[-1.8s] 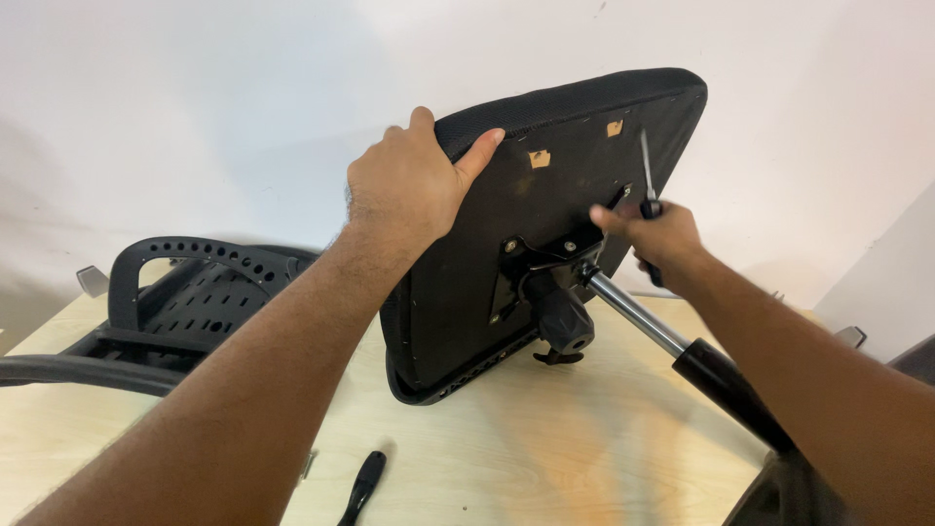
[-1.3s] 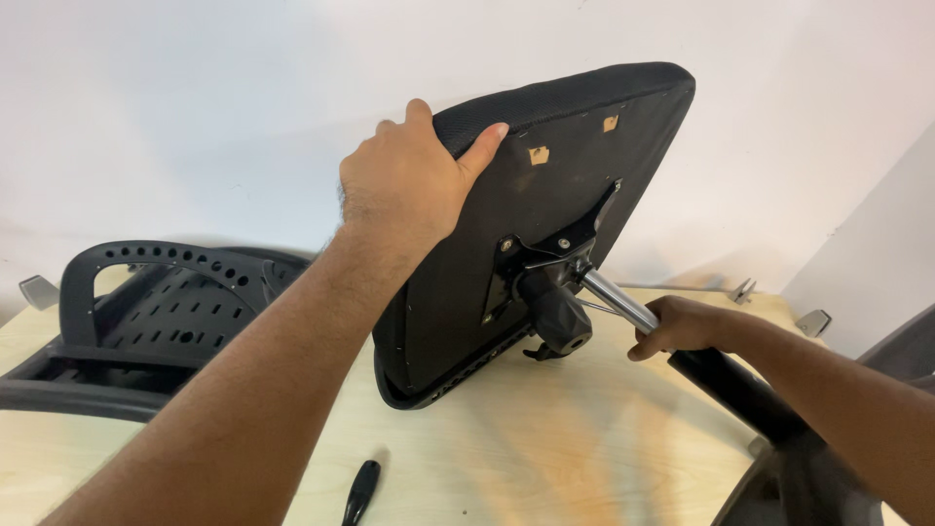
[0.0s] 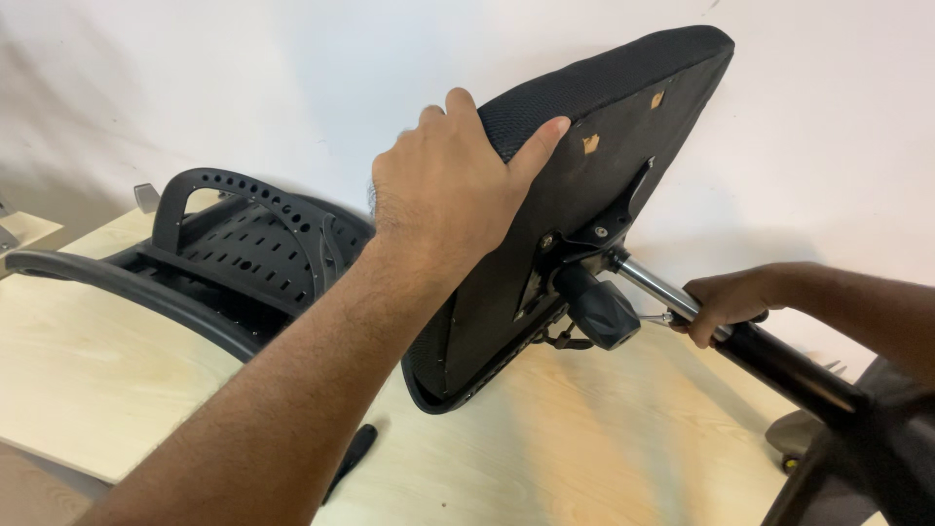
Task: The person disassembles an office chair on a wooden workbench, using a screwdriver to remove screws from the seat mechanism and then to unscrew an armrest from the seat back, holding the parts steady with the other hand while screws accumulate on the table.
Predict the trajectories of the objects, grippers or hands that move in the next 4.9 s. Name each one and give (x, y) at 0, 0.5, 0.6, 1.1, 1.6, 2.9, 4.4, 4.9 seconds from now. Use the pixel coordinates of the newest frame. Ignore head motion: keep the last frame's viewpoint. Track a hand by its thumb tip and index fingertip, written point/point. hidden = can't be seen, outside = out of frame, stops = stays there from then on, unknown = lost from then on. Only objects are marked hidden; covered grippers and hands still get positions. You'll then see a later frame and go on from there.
black office chair seat with wheeled base: (581, 251) (584, 252) (583, 253) (606, 259) (590, 260) (558, 271) stops
black-handled screwdriver: (723, 321) (711, 317) (715, 317) (732, 272) (680, 223) (351, 391) (361, 228) (460, 72)
black loop armrest: (245, 234) (245, 234) (245, 234) (245, 234) (245, 234) (233, 235) (260, 206) (375, 86)
left hand: (555, 136)/(459, 147) (575, 138)/(469, 140) (571, 140)/(463, 132) (570, 153)/(483, 158) (582, 150)/(494, 159) (208, 281)/(130, 265) (243, 234)/(264, 227) outside
right hand: (703, 348)/(690, 333) (701, 342)/(690, 324) (702, 341)/(687, 322) (701, 287)/(722, 290) (664, 158)/(678, 208) (311, 382)/(328, 403) (330, 207)/(352, 223) (357, 99)/(397, 75)

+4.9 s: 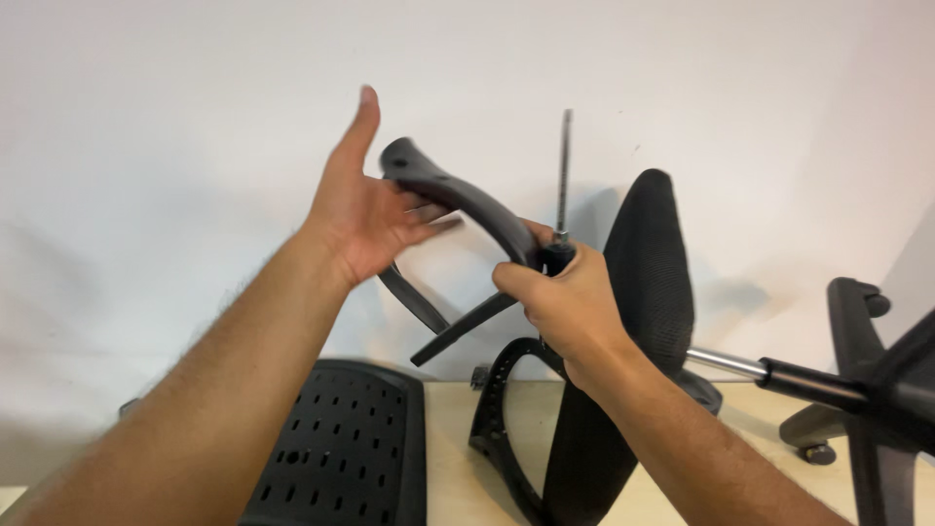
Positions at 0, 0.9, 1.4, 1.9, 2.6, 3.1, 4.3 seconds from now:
black-handled screwdriver: (561, 241) (655, 241) (735, 254) (706, 257) (687, 269) (690, 264) (680, 304)
black loop armrest: (460, 248) (657, 201) (657, 233) (677, 216) (689, 229) (703, 219) (707, 235)
left hand: (377, 120)/(402, 178) (452, 160)/(453, 156) (529, 207)/(540, 204) (527, 209)/(532, 211) (559, 230)/(479, 254) (548, 250)/(480, 239) (549, 261)/(461, 227)
right hand: (500, 275)/(501, 246) (588, 313)/(606, 176) (692, 212)/(668, 261) (648, 234)/(658, 272) (645, 242)/(637, 273) (646, 243)/(643, 265) (641, 285)/(625, 301)

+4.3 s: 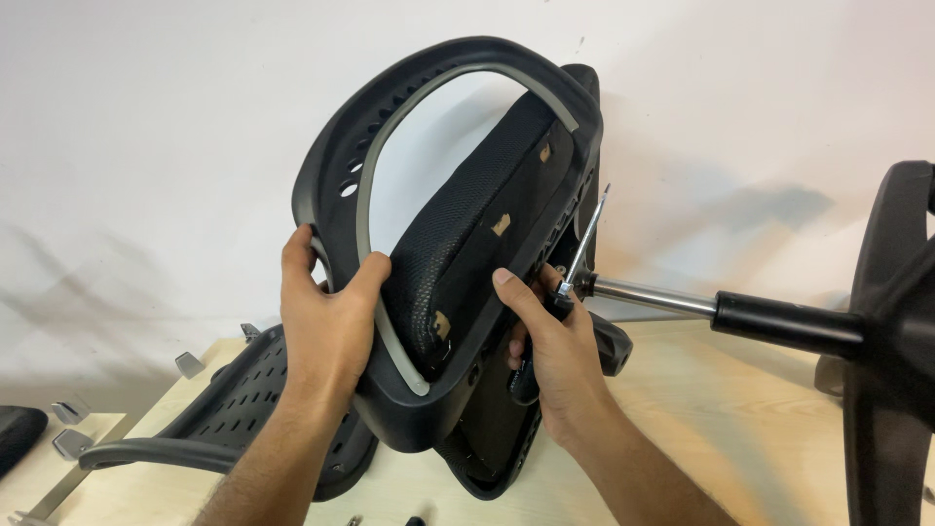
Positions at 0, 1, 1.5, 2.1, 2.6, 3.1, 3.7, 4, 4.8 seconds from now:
black-handled screwdriver: (562, 295) (552, 270) (548, 264) (551, 265) (539, 283) (551, 273) (588, 208) (585, 207) (578, 207)
black loop armrest: (446, 234) (449, 224) (444, 237) (452, 240) (450, 241) (435, 224) (471, 218) (479, 218) (489, 206)
left hand: (376, 267)/(306, 238) (391, 209)/(293, 214) (425, 203)/(345, 239) (568, 210)/(511, 181) (558, 226)/(488, 158) (536, 219)/(474, 148) (534, 245)/(481, 177) (525, 246)/(486, 175) (514, 235)/(479, 169)
right hand: (498, 281)/(506, 296) (490, 252)/(499, 270) (486, 243)/(498, 263) (492, 244)/(498, 256) (505, 247)/(507, 250) (527, 252)/(521, 245) (554, 185)/(554, 176) (557, 189)/(555, 177) (564, 185)/(550, 179)

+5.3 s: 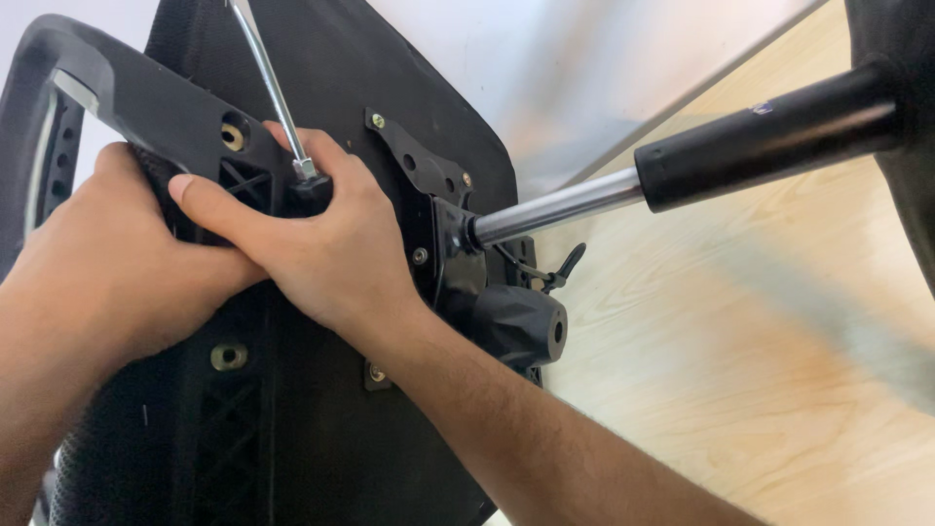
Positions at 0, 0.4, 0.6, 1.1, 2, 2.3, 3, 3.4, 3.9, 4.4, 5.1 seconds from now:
black-handled screwdriver: (307, 178) (367, 225) (379, 327) (333, 347) (269, 332) (268, 380) (305, 357) (314, 360) (318, 355) stops
black loop armrest: (168, 278) (187, 294) (197, 300) (188, 299) (100, 341) (96, 355) (140, 335) (154, 327) (156, 333) (153, 327) (148, 321)
left hand: (259, 251)/(161, 193) (277, 251)/(144, 194) (269, 238)/(139, 178) (274, 249)/(123, 193) (224, 171)/(122, 124) (232, 215)/(93, 126) (246, 236)/(72, 95) (237, 236)/(74, 100) (245, 242)/(135, 134) (232, 239)/(142, 219) (226, 266)/(216, 247)
right hand: (181, 200)/(264, 152) (279, 206)/(304, 222) (270, 328)/(289, 319) (246, 355)/(244, 372) (168, 326)/(165, 353) (164, 355)/(171, 390) (193, 359)/(239, 436) (203, 362)/(258, 438) (202, 376)/(249, 442) (206, 381)/(253, 433) (195, 374)/(247, 428)

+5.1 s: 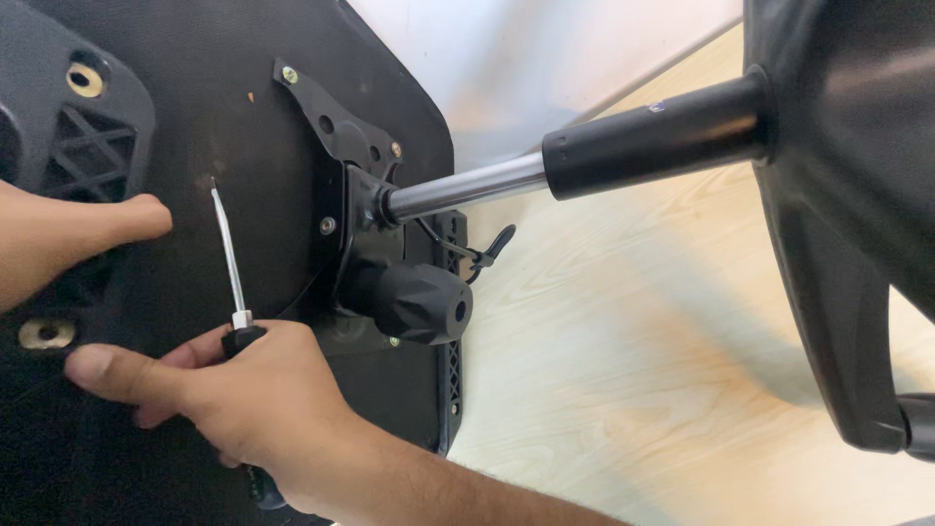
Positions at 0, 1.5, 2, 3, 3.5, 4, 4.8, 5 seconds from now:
black-handled screwdriver: (244, 336) (238, 344) (218, 375) hidden hidden hidden outside outside
black loop armrest: (51, 300) (45, 324) outside (16, 375) (49, 371) outside (44, 387) (56, 378)
left hand: (154, 236)/(144, 215) (154, 221)/(54, 141) (134, 228)/outside (161, 270)/outside (141, 236)/outside (156, 246)/outside (154, 250)/outside (155, 251)/outside
right hand: (86, 367)/(160, 418) (91, 364)/(162, 421) (67, 363)/(165, 399) (747, 369)/(788, 374) outside outside outside outside

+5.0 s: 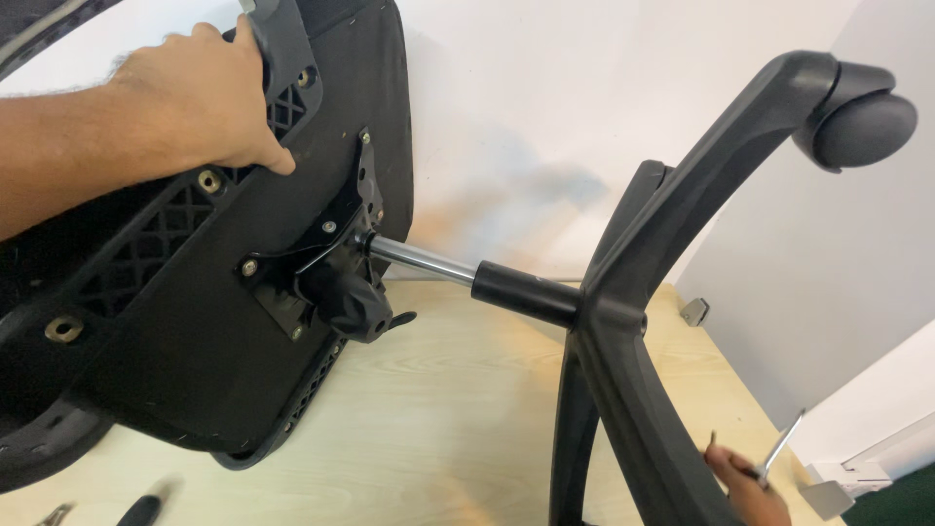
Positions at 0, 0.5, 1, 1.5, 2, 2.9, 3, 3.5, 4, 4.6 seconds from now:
black-handled screwdriver: (761, 473) (423, 464) (396, 170) (372, 145) (368, 143) (378, 147) (377, 150) (370, 151) stops
black loop armrest: (139, 190) (114, 180) (121, 170) (130, 178) (121, 174) (161, 182) (164, 187) (174, 179) (174, 181) (167, 183)
metal screw: (713, 440) (359, 441) (335, 116) (309, 99) (309, 112) (325, 111) (324, 116) (318, 115) (316, 112) hidden
left hand: (285, 166)/(226, 32) (296, 180)/(228, 21) (289, 185)/(227, 21) (276, 183)/(251, 3) (267, 187)/(274, 18) (264, 164)/outside (266, 163)/outside (272, 146)/outside (261, 143)/outside (286, 160)/(262, 16)
right hand: (679, 445)/(691, 454) (364, 433)/(361, 446) (343, 127)/(346, 126) (319, 112)/(322, 112) (321, 124)/(322, 122) (342, 125)/(337, 118) (339, 125)/(334, 121) (334, 125)/(327, 121) (335, 119)/(328, 115) (328, 119)/(316, 114)

